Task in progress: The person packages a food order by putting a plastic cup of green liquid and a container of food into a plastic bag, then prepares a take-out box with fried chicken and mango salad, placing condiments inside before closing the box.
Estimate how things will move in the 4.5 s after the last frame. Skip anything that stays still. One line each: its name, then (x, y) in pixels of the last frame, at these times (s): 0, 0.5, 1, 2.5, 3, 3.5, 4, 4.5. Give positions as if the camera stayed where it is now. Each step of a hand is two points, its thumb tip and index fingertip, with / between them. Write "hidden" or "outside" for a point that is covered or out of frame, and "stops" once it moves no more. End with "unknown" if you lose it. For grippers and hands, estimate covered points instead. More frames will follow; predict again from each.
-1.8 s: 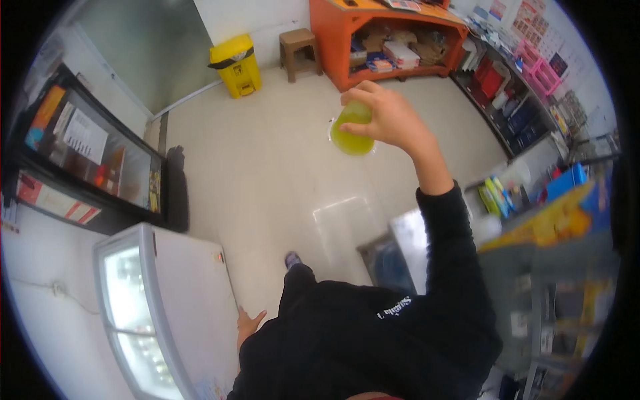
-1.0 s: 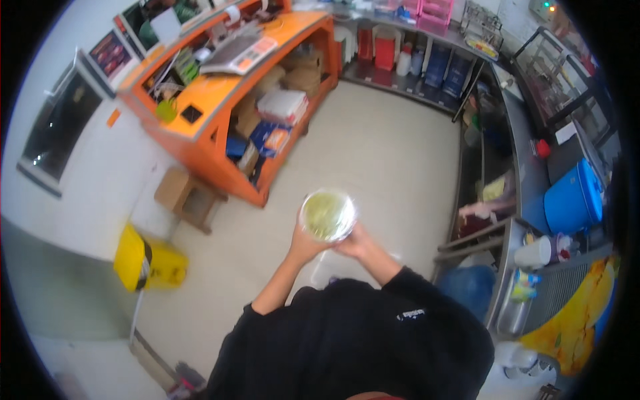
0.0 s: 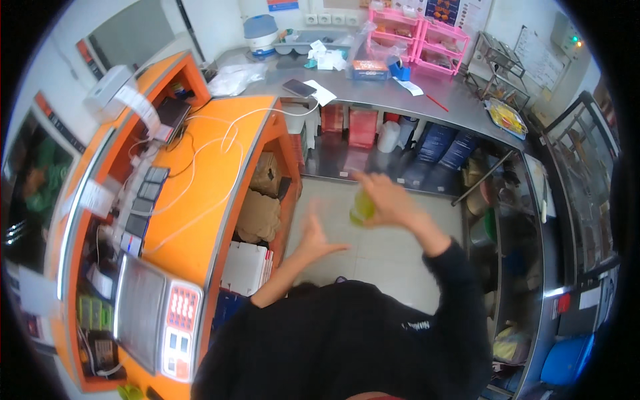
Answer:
sealed plastic cup of green drink: (363, 207) (366, 82) hidden (367, 78) stops
small clear plastic bag: hidden hidden (294, 37) (280, 76) (312, 115) (305, 85) (316, 52) (297, 64)
left hand: (348, 242)/(318, 196) (280, 135)/(266, 125) (276, 65)/(273, 58) (271, 76)/(267, 65) (298, 207)/(297, 219) (306, 82)/(309, 83) (312, 54)/(307, 54) (293, 61)/(289, 57)
right hand: (367, 219)/(358, 173) (370, 90)/(372, 72) (296, 33)/(298, 33) (288, 71)/(285, 69) (318, 114)/(312, 104) (317, 67)/(312, 65) (314, 53)/(313, 46) (296, 55)/(298, 53)

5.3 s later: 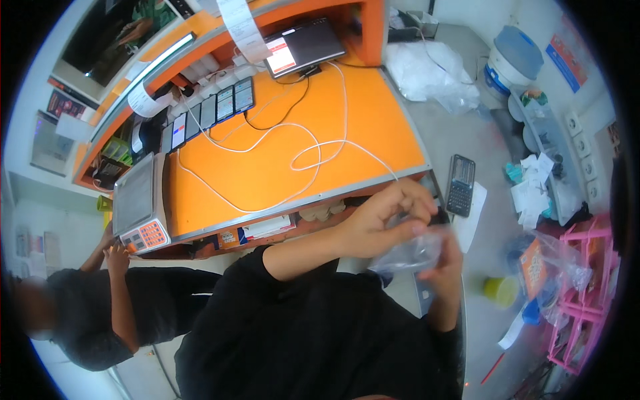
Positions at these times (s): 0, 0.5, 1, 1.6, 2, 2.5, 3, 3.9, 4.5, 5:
small clear plastic bag: (408, 250) (391, 267) (362, 220) (337, 229) (366, 239) (359, 244) (362, 247) (375, 244) (357, 247) (465, 264)
left hand: (422, 236)/(427, 218) (388, 257)/(396, 242) (347, 210)/(349, 191) (335, 219)/(345, 220) (369, 240)/(383, 216) (349, 232)/(357, 218) (339, 219)/(348, 217) (334, 192)/(342, 210) (345, 201)/(373, 213) (455, 244)/(473, 227)
right hand: (422, 262)/(430, 249) (417, 266)/(424, 255) (391, 231)/(402, 227) (405, 240)/(403, 227) (396, 231)/(403, 233) (384, 268)/(383, 211) (373, 227)/(384, 198) (423, 246)/(419, 224) (377, 283)/(375, 281) (488, 287)/(513, 277)

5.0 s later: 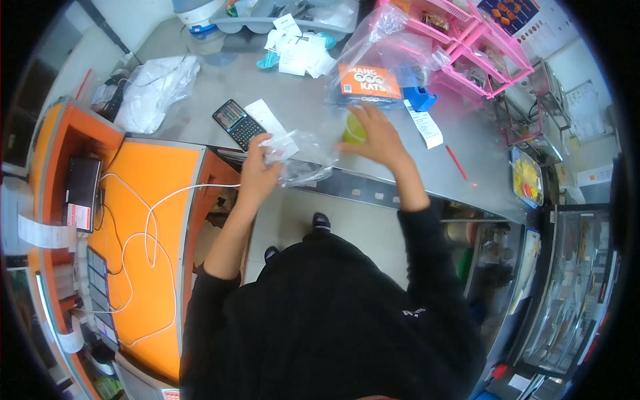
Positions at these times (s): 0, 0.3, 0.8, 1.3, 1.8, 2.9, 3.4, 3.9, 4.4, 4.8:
sealed plastic cup of green drink: (354, 130) (381, 111) (330, 135) (338, 137) (338, 137) (323, 113) (303, 90) (368, 164) (348, 145) (348, 145)
small clear plastic bag: (303, 159) (337, 136) (316, 143) (336, 144) (337, 142) (323, 107) (296, 74) (377, 138) (338, 122) (348, 137)
left hand: (276, 161)/(270, 135) (312, 145)/(308, 120) (308, 149)/(298, 132) (304, 140)/(307, 146) (302, 144)/(303, 146) (318, 141)/(317, 134) (258, 120)/(250, 114) (413, 57)/(442, 25) (334, 119)/(340, 87) (343, 117)/(324, 107)
right hand: (342, 144)/(348, 112) (379, 122)/(381, 85) (337, 144)/(334, 111) (362, 121)/(361, 118) (359, 120)/(355, 113) (332, 63)/(329, 55) (300, 34)/(283, 15) outside (351, 108)/(350, 103) (357, 128)/(356, 121)

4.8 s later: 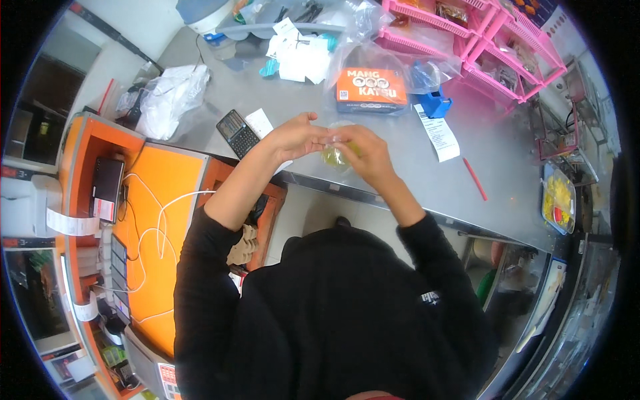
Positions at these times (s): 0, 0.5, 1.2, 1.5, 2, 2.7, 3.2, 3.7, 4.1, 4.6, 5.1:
sealed plastic cup of green drink: (335, 154) (335, 154) (335, 154) (335, 154) (335, 154) (430, 109) (334, 51) (329, 74) (326, 89) stops
small clear plastic bag: (335, 150) (339, 149) (346, 145) (347, 143) (356, 155) (429, 106) (334, 52) (330, 70) (327, 83) stops
large clear plastic carrier bag: (377, 68) (377, 68) (377, 68) (377, 68) (377, 68) (375, 61) (368, 64) (379, 65) (358, 71) stops
white printed order slip: (439, 134) (439, 134) (439, 134) (439, 134) (439, 134) (439, 134) (439, 134) (439, 134) (439, 134) (431, 140) (414, 145)
left hand: (329, 128)/(319, 115) (332, 140)/(335, 130) (343, 129)/(339, 125) (348, 131)/(343, 128) (346, 129)/(345, 129) (358, 19)/(351, 18) (316, 1)/(318, 5) (315, 2)/(317, 6) (339, 67)/(331, 66) (421, 149)/(420, 154) (404, 148)/(402, 149)
right hand: (341, 141)/(339, 134) (335, 140)/(334, 131) (351, 125)/(352, 123) (352, 128)/(351, 123) (356, 138)/(356, 131) (438, 128)/(433, 85) (333, 59)/(347, 35) (329, 79)/(331, 72) (476, 123)/(474, 121) (444, 152)/(447, 144) (405, 168)/(406, 160)

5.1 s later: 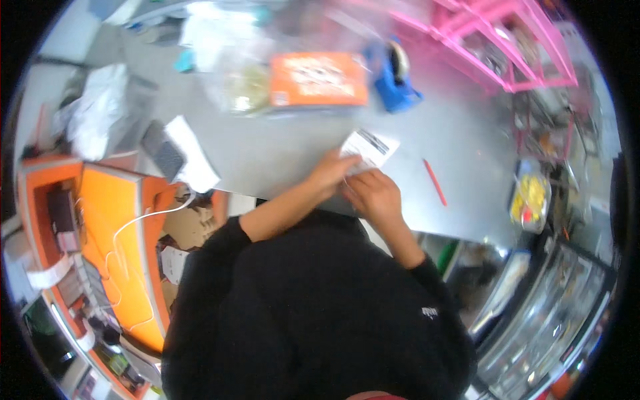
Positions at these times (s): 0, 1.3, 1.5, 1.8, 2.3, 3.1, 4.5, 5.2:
large clear plastic carrier bag: (295, 65) (295, 65) (295, 65) (295, 65) (295, 65) (295, 65) (295, 65) (282, 68)
white printed order slip: (368, 151) (236, 43) (220, 38) stops
white paper receipt with logo: (67, 335) (67, 335) (67, 335) (67, 335) (67, 335) (95, 356) (226, 185) (290, 38)
left hand: (355, 151)/(354, 147) (228, 40)/(228, 42) (194, 50)/(192, 48) (151, 335)/(200, 304) (151, 384)/(168, 361) (108, 369)/(100, 355) (191, 191)/(202, 179) (190, 22)/(201, 14)
right hand: (353, 182)/(356, 171) (190, 142)/(180, 122) (220, 160)/(218, 148) (203, 177)/(202, 173) (107, 312)/(105, 308) (93, 350)/(91, 351) (243, 183)/(242, 169) (340, 1)/outside

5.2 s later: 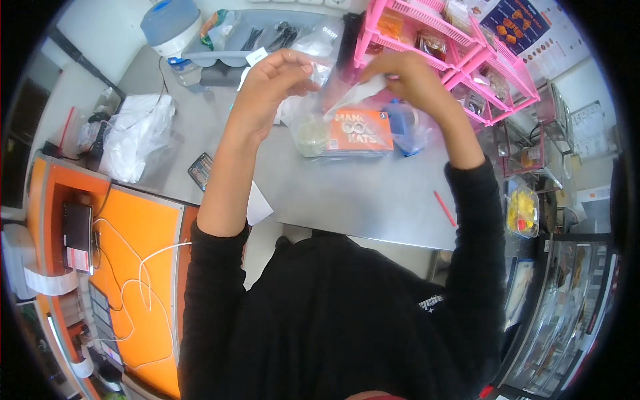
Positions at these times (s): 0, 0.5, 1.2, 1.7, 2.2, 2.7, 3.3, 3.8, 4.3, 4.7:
sealed plastic cup of green drink: (311, 135) (311, 135) (291, 160) (282, 164) stops
small clear plastic bag: (310, 132) (310, 132) (294, 157) (286, 155) (278, 154) (268, 152) (268, 152) (268, 152) (268, 152) (294, 153)
large clear plastic carrier bag: (345, 115) (347, 114) (330, 143) (327, 139) (332, 140) (317, 139) (322, 149) (333, 143) (318, 141) (329, 152)
orange take-out food box: (359, 132) (359, 132) (337, 151) (325, 166) (325, 163) (326, 161) (326, 161) (326, 161) (326, 161) (338, 160)
white paper receipt with logo: (358, 94) (354, 147) (336, 166) stops
left hand: (308, 67)/(312, 64) (310, 57)/(314, 59) (376, 97)/(371, 80) (337, 127)/(337, 88) (333, 101)/(318, 87) (291, 86)/(291, 86) (288, 100)/(285, 101) (282, 96)/(280, 99) (261, 79)/(263, 83) (374, 137)/(378, 111)
right hand: (386, 72)/(369, 66) (354, 139)/(350, 137) (395, 104)/(378, 89) (339, 141)/(342, 137) (340, 146)/(347, 136) (289, 122)/(289, 112) (282, 140)/(282, 131) (278, 158)/(277, 149) (378, 130)/(401, 115) (393, 119)/(375, 113)

